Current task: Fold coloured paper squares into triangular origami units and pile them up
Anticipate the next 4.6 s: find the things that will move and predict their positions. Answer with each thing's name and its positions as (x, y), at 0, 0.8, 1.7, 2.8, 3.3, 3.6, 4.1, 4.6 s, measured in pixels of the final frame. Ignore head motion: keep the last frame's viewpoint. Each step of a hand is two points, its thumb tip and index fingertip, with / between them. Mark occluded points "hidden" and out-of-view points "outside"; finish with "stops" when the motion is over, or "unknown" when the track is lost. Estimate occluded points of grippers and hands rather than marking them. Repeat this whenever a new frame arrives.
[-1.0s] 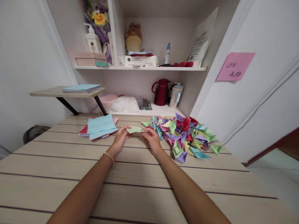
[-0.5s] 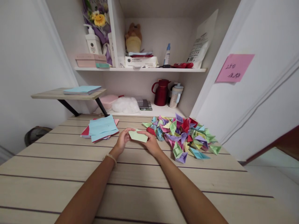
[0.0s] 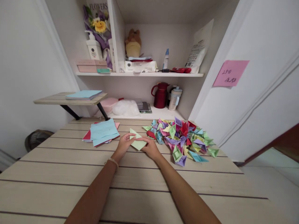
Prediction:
left hand: (136, 138)/(135, 136) (138, 144)/(138, 140) (137, 139)/(135, 138) (136, 139)/(135, 137) (138, 139)/(140, 139) (142, 143)/(143, 141) (142, 142)/(142, 137) (140, 142)/(143, 136)
right hand: (138, 148)/(136, 142) (143, 138)/(143, 137) (142, 139)/(140, 138) (140, 141)/(142, 137) (142, 139)/(146, 138) (143, 138)/(145, 138) (142, 140)/(141, 137) (142, 143)/(142, 134)

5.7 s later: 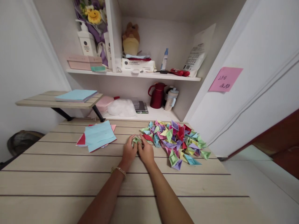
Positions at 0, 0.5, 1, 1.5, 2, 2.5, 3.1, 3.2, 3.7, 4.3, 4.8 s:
light green origami paper: (136, 141) (138, 146) (142, 145) (138, 143) (142, 142) (142, 141) (144, 143) (144, 143) (138, 140) (141, 143) (139, 141)
left hand: (136, 143)/(136, 135) (136, 145)/(136, 136) (140, 146)/(139, 141) (135, 138)/(136, 140) (137, 141)/(137, 138) (140, 145)/(137, 134) (143, 149)/(138, 133) (144, 150)/(142, 137) (135, 140)/(133, 139) (140, 142)/(139, 141) (138, 142)/(137, 138)
right hand: (140, 144)/(140, 135) (141, 147)/(138, 139) (143, 143)/(143, 140) (143, 140)/(143, 142) (148, 138)/(148, 138) (148, 138)/(147, 137) (148, 138)/(147, 137) (149, 138)/(148, 137) (142, 142)/(142, 138) (142, 140)/(143, 139) (140, 143)/(140, 138)

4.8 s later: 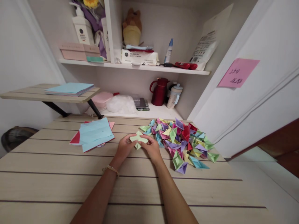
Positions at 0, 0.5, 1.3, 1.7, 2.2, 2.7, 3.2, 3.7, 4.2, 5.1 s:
right hand: (140, 142)/(140, 137) (147, 136)/(145, 139) (142, 139)/(142, 137) (143, 141)/(142, 137) (144, 139)/(145, 132) (141, 144)/(140, 132) (141, 144)/(142, 133) (139, 142)/(137, 135) (145, 138)/(144, 135) (141, 139)/(141, 139)

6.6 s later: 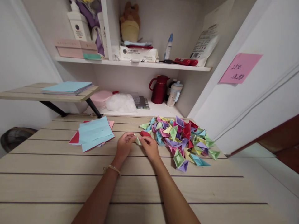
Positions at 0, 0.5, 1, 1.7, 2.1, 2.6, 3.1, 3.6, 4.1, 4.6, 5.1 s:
left hand: (136, 137)/(134, 135) (137, 139)/(137, 136) (138, 139)/(137, 137) (141, 147)/(143, 136) (137, 141)/(139, 135) (138, 140)/(138, 136) (138, 140)/(138, 136) (137, 139)/(136, 135) (138, 142)/(140, 137) (136, 137)/(133, 131) (139, 139)/(137, 135)
right hand: (140, 139)/(138, 141) (139, 142)/(137, 138) (139, 143)/(136, 139) (143, 140)/(142, 138) (143, 139)/(140, 137) (140, 140)/(141, 135) (140, 141)/(141, 137) (142, 138)/(140, 139) (140, 140)/(138, 140) (142, 138)/(140, 137) (140, 139)/(139, 137)

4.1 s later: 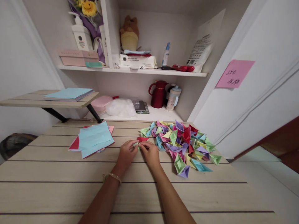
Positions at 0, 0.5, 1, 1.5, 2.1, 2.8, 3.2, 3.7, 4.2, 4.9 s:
light green origami paper: (137, 145) (138, 143) (138, 143) (133, 140) (139, 142) (144, 139) (152, 136) stops
left hand: (138, 147)/(140, 142) (136, 142)/(134, 136) (139, 145)/(137, 140) (135, 142)/(132, 140) (137, 146)/(138, 139) (138, 146)/(138, 140) (125, 141)/(125, 135) (113, 140)/(113, 138) (112, 138)/(111, 140) (106, 141)/(104, 137)
right hand: (140, 145)/(138, 145) (142, 143)/(141, 142) (140, 144)/(139, 142) (137, 146)/(137, 148) (142, 148)/(139, 143) (146, 145)/(144, 144) (155, 144)/(153, 148) (151, 144)/(151, 142) (148, 143)/(147, 142) (148, 143)/(146, 142)

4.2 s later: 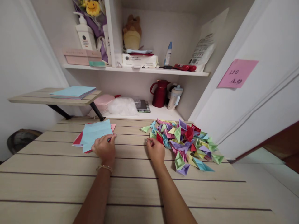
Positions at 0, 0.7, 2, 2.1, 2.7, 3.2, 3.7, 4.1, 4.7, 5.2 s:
light blue paper square: (97, 134) (97, 134) (143, 133) (141, 134) (137, 132) (136, 134) (135, 135) (136, 135) (134, 134) (134, 129)
left hand: (113, 136)/(113, 137) (108, 138)/(106, 134) (133, 138)/(130, 130) (134, 138)/(130, 130) (135, 140)/(133, 136) (134, 139)/(134, 140) (135, 140)/(133, 142) (136, 141)/(133, 139) (134, 138)/(126, 131) (131, 135)/(132, 138)
right hand: (149, 141)/(148, 140) (148, 141)/(147, 140) (145, 138)/(143, 140) (146, 138)/(144, 143) (141, 144)/(139, 135) (140, 143)/(141, 144) (141, 141)/(141, 139) (142, 139)/(143, 142) (137, 145)/(139, 145) (138, 144)/(142, 134)

